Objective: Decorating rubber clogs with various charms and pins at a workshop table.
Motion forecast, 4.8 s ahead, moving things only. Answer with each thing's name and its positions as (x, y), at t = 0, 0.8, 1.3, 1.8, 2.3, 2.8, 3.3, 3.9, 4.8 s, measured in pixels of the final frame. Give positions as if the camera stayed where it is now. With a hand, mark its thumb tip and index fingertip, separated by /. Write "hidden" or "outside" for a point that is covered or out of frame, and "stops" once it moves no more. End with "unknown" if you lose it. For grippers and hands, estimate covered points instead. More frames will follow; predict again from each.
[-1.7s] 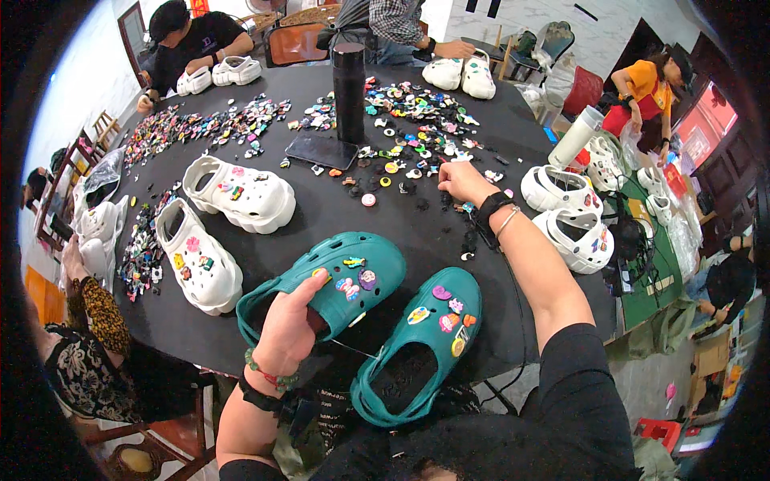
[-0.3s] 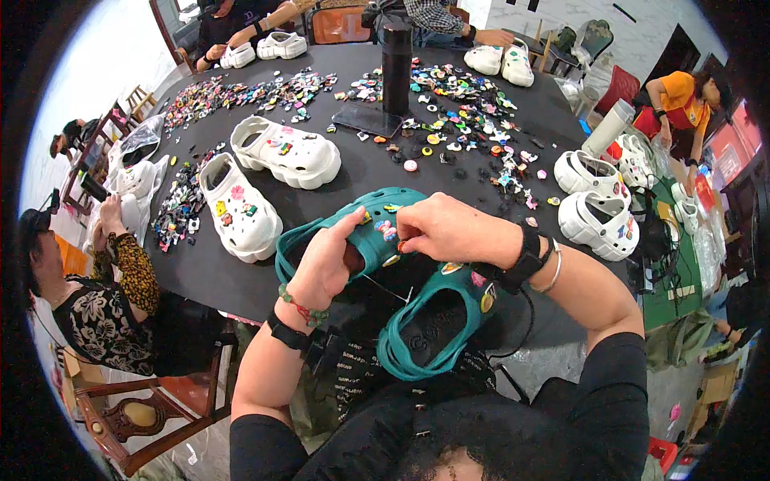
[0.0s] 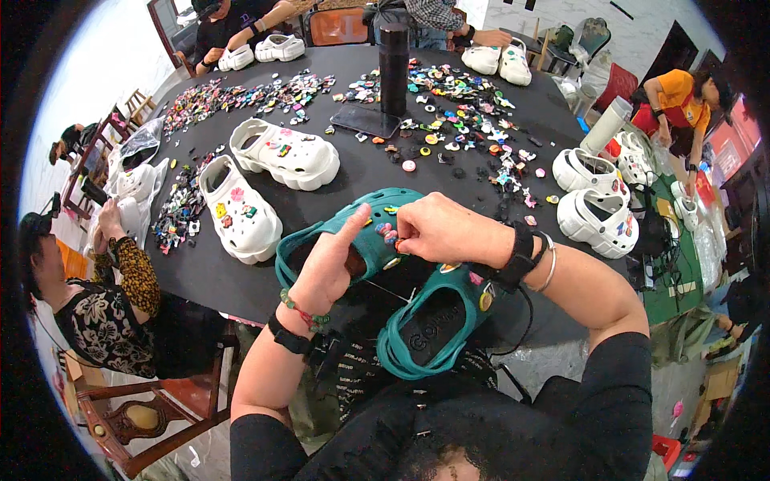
teal clog with charms: (363, 234) (353, 231) (351, 228) (349, 236) (355, 232) (359, 228) (361, 225) (345, 227) (353, 234)
left hand: (363, 210)/(378, 217) (378, 227)/(383, 227) (379, 223)/(382, 227) (382, 228)/(386, 216) (380, 229)/(384, 219) (366, 212)/(369, 218) (369, 211)/(374, 218) (365, 222)/(371, 215) (374, 226)/(382, 216)
right hand: (404, 246)/(411, 238) (399, 242)/(406, 240) (401, 245)/(404, 220) (400, 248)/(370, 191) (403, 244)/(382, 191) (404, 243)/(415, 234) (391, 240)/(406, 231) (389, 245)/(396, 235) (396, 248)/(375, 182)

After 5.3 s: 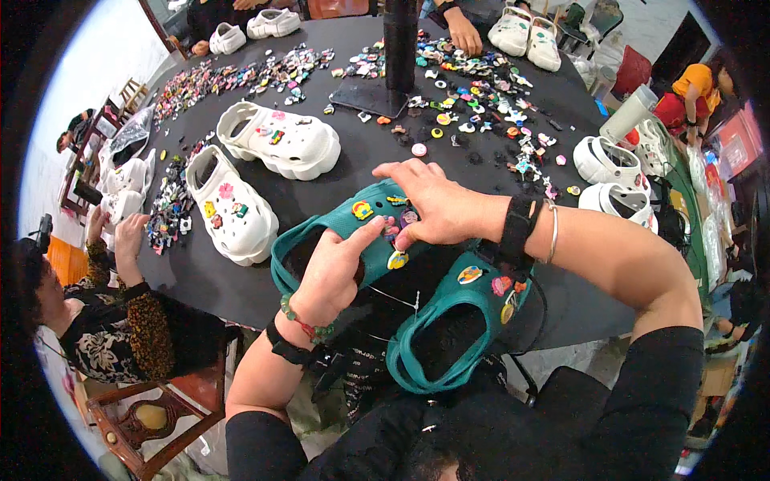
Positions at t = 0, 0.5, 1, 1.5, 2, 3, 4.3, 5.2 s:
teal clog with charms: (353, 236) (355, 232) (351, 234) (359, 229) (353, 228) (378, 222) (657, 199) (649, 205)
teal clog with charms: (457, 320) (457, 320) (457, 320) (457, 320) (457, 320) (449, 320) (632, 261) (625, 265)
left hand: (381, 220)/(385, 211) (381, 218)/(384, 210) (381, 217)/(382, 209) (386, 222)/(390, 212) (380, 219)/(387, 219) (336, 191)/(386, 207) (325, 266)/(328, 254) (252, 222)/(236, 197)
right hand: (406, 242)/(380, 170) (415, 240)/(384, 189) (407, 243)/(381, 188) (424, 241)/(392, 187) (406, 241)/(386, 181) (417, 291)/(380, 274) (658, 250)/(677, 234) (663, 263)/(681, 228)

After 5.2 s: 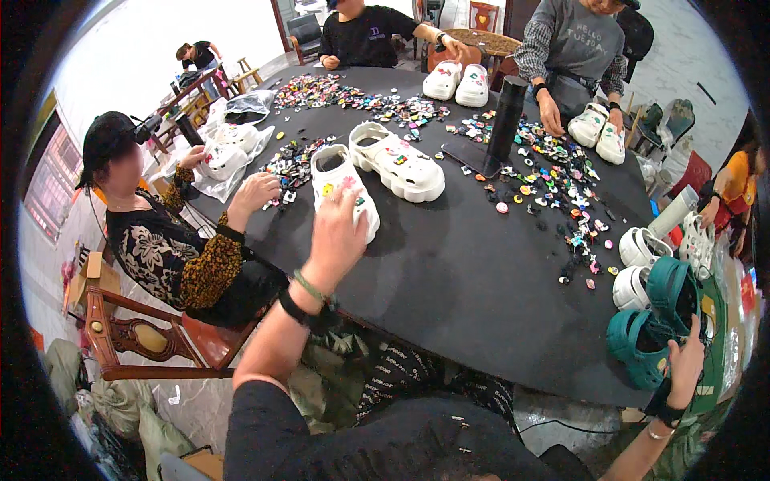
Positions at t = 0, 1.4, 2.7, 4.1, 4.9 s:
white clog with pink flower charm: (397, 162) (401, 165) (438, 251) stops
white clog with yellow charm: (342, 190) (403, 230) (462, 318) stops
left hand: (363, 214)/(359, 190) (379, 179)/(382, 176) (397, 256)/(405, 242) (438, 241)/(448, 235) (439, 245)/(447, 236)
right hand: (677, 347)/(697, 314) (564, 364)/(566, 359) (563, 363)/(566, 357) (566, 333)/(571, 317) (554, 216)/(556, 210)

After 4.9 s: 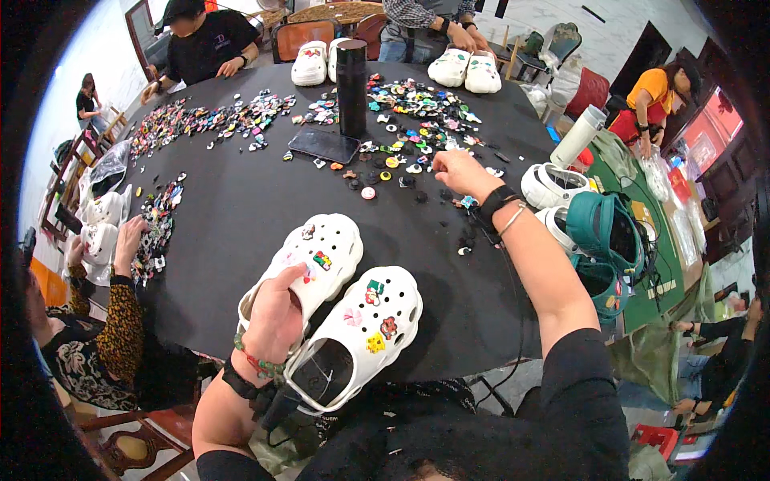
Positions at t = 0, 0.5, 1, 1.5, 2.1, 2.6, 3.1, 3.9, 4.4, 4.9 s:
white clog with pink flower charm: (307, 267) (308, 267) (309, 267) (307, 269) (306, 249) stops
small blue and white charm: hidden hidden hidden (401, 182) (357, 228) (351, 233) (353, 231) hidden hidden hidden
left hand: (304, 266)/(314, 249) (308, 267)/(316, 250) (308, 269)/(317, 256) (311, 265)/(322, 253) (327, 262)/(335, 252) (325, 259)/(332, 236) (326, 259)/(333, 235) (328, 261)/(333, 235) (333, 264)/(336, 233) (338, 272)/(340, 244)
right hand: (437, 178)/(436, 170) (416, 164)/(405, 154) (407, 177)/(415, 170) (403, 186)/(403, 179) (365, 230)/(360, 221) (354, 237)/(356, 226) (356, 234)/(357, 223) (354, 233)/(357, 223) (358, 239)/(333, 185) (360, 246)/(326, 186)

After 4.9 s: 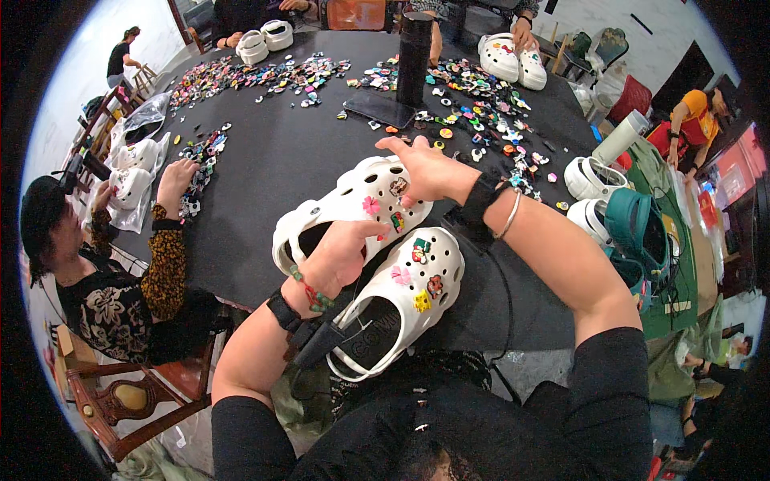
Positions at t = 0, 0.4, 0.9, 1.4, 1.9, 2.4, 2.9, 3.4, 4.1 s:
teal clog with charms: (638, 231) (638, 231) (638, 231) (638, 231) (638, 231) (646, 232) (666, 258) (704, 294) hidden
teal clog with charms: (628, 277) (628, 277) (628, 277) (628, 277) (628, 277) (616, 293) (623, 290) (669, 342) (725, 227)
left hand: (387, 230)/(391, 204) (387, 240)/(391, 223) (382, 243)/(386, 207) (350, 227)/(362, 200) (345, 210)/(356, 203) (352, 195)/(363, 184) (349, 194)/(364, 184) (337, 192)/(353, 187) (344, 193)/(359, 184)
right hand: (410, 209)/(382, 147) (409, 211)/(383, 149) (403, 218)/(380, 155) (387, 190)/(384, 156) (388, 192)/(390, 177) (629, 263)/(650, 219) (655, 284)/(669, 233) (696, 322)/(706, 276) (662, 256)/(665, 247)

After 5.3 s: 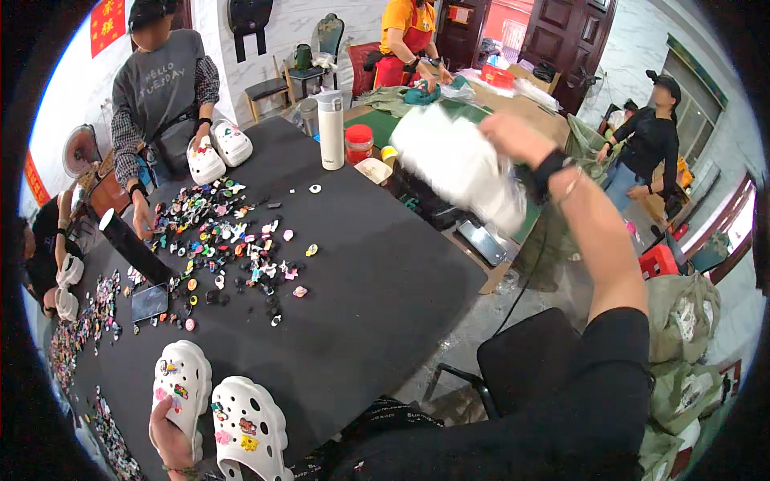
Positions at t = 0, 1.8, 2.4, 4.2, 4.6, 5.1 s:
white clog with pink flower charm: (180, 394) (180, 393) (187, 395) (187, 414) stops
pair of white decorated clogs: (460, 166) (529, 122) stops
left hand: (167, 400)/(174, 382) (179, 411)/(172, 390) (171, 401)/(187, 397) (196, 407)/(197, 389) (201, 408)/(199, 388) (205, 412)/(200, 390)
right hand: (481, 142)/(480, 141) (287, 393)/(275, 383) (281, 457)/(243, 442) (205, 371)/(199, 362) (202, 376)/(198, 370) (203, 378)/(197, 371)

